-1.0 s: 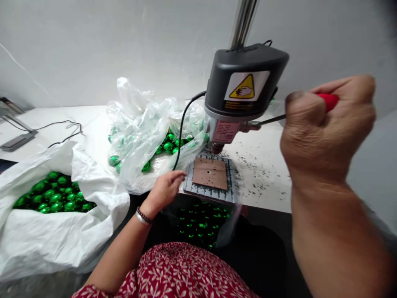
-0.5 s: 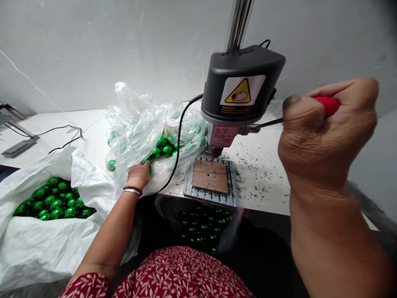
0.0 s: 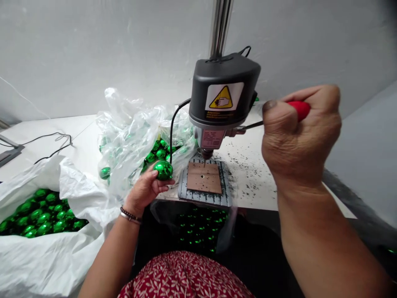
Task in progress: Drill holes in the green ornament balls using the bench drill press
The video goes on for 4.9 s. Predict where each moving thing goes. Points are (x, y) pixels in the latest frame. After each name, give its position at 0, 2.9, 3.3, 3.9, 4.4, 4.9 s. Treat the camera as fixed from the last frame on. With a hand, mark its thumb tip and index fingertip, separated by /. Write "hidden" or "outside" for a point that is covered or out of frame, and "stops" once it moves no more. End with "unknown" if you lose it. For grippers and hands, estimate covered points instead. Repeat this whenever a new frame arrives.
drill press lever with red knob: (298, 110) (283, 102) (296, 101) stops
green ornament ball: hidden hidden hidden (187, 179) (193, 171) (199, 171)
right hand: (266, 100)/(272, 107) (264, 87)/(265, 98) (276, 88)/(272, 102) (266, 94)/(275, 103) (264, 94)/(281, 102) (264, 92)/(283, 100)

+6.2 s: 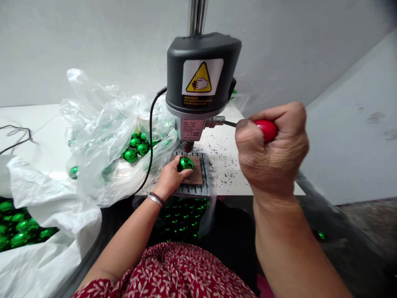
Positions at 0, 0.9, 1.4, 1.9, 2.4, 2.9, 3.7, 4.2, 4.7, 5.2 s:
drill press lever with red knob: (265, 130) (249, 154) (249, 155) (273, 85) (275, 84) (276, 91) (275, 98) (276, 97) (272, 97) (270, 96)
green ornament ball: (185, 165) (186, 165) (186, 164) (175, 179) (174, 200) (181, 209) hidden hidden hidden hidden
green ornament ball: hidden hidden hidden hidden hidden hidden hidden hidden (165, 171) (178, 163)
left hand: (190, 171)/(187, 160) (190, 171)/(187, 162) (190, 172)/(187, 162) (180, 188)/(179, 175) (172, 201)/(175, 185) (166, 208)/(170, 197) (129, 160)/(133, 153) unknown
right hand: (244, 122)/(252, 128) (232, 144)/(236, 147) (234, 141)/(237, 144) (253, 69)/(254, 87) (258, 64)/(253, 89) (255, 85)/(264, 91) (254, 93)/(258, 99) (252, 82)/(250, 96) (245, 89)/(256, 95) (247, 83)/(256, 93)

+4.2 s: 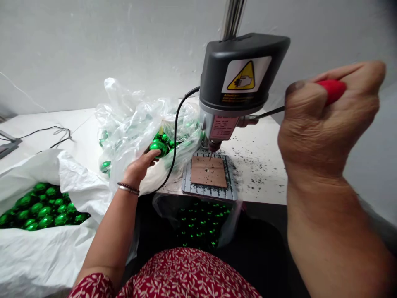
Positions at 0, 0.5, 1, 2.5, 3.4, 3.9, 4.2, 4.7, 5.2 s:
drill press lever with red knob: (331, 91) (325, 91) (323, 90) (326, 90) (328, 90) (327, 91) (323, 113) (309, 135) (294, 152)
green ornament ball: hidden (189, 170) (200, 164) (204, 165) (203, 161) (206, 166) stops
right hand: (300, 77)/(295, 92) (289, 84)/(302, 91) (293, 78)/(304, 88) (291, 82)/(314, 88) (291, 82)/(318, 88) (299, 82)/(312, 90) (295, 104)/(304, 110) (286, 126)/(289, 133) (274, 145)/(274, 151)

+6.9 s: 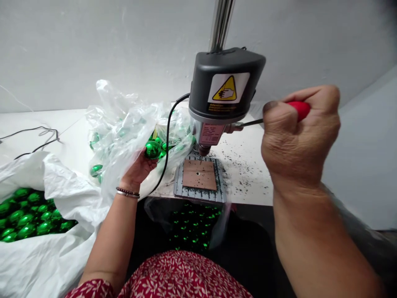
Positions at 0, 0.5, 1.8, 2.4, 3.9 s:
drill press lever with red knob: (298, 110) (295, 112) (289, 113) (292, 114) (277, 156)
green ornament ball: (153, 150) (183, 171) (188, 167) (195, 167) (200, 170)
left hand: (148, 146)/(153, 147) (180, 169)/(183, 162) (196, 169)/(190, 161) (198, 176)/(196, 159) (204, 176)/(201, 164)
right hand: (268, 100)/(276, 106) (267, 106)/(275, 109) (270, 100)/(276, 109) (269, 103)/(278, 110) (261, 143)/(264, 149)

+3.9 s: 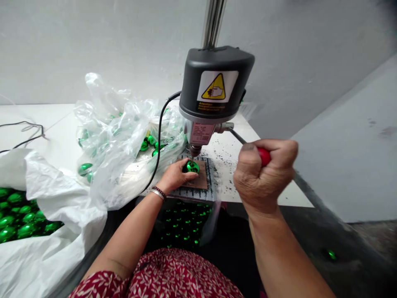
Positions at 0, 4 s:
drill press lever with red knob: (262, 156) (283, 117)
left hand: (196, 175)/(193, 163) (143, 181)/(150, 168)
right hand: (248, 143)/(251, 149) (252, 106)/(262, 116)

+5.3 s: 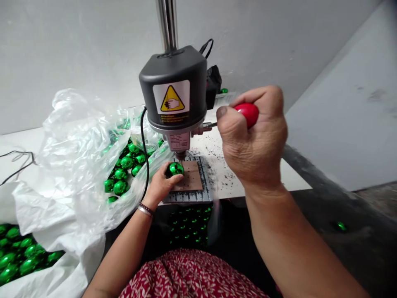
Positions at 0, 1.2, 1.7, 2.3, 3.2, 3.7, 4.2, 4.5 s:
drill press lever with red knob: (245, 114) (249, 130) (245, 147) (239, 161) (252, 109) (251, 112) (247, 115) (246, 119)
green ornament ball: (175, 171) (184, 172) (183, 173) (183, 173) (181, 249) hidden hidden hidden
green ornament ball: hidden hidden hidden hidden hidden hidden (135, 173) (165, 181)
left hand: (181, 175)/(177, 164) (189, 178)/(184, 166) (189, 178)/(186, 168) (189, 179)/(185, 169) (155, 181)/(157, 171) (143, 176)/(140, 166) (127, 168)/(136, 159) (160, 173)/(162, 168)
right hand: (222, 104)/(229, 111) (222, 122)/(232, 127) (227, 139)/(231, 146) (223, 153)/(225, 156) (226, 107)/(231, 110) (221, 110)/(230, 111) (221, 112)/(232, 110) (222, 115)/(231, 114)

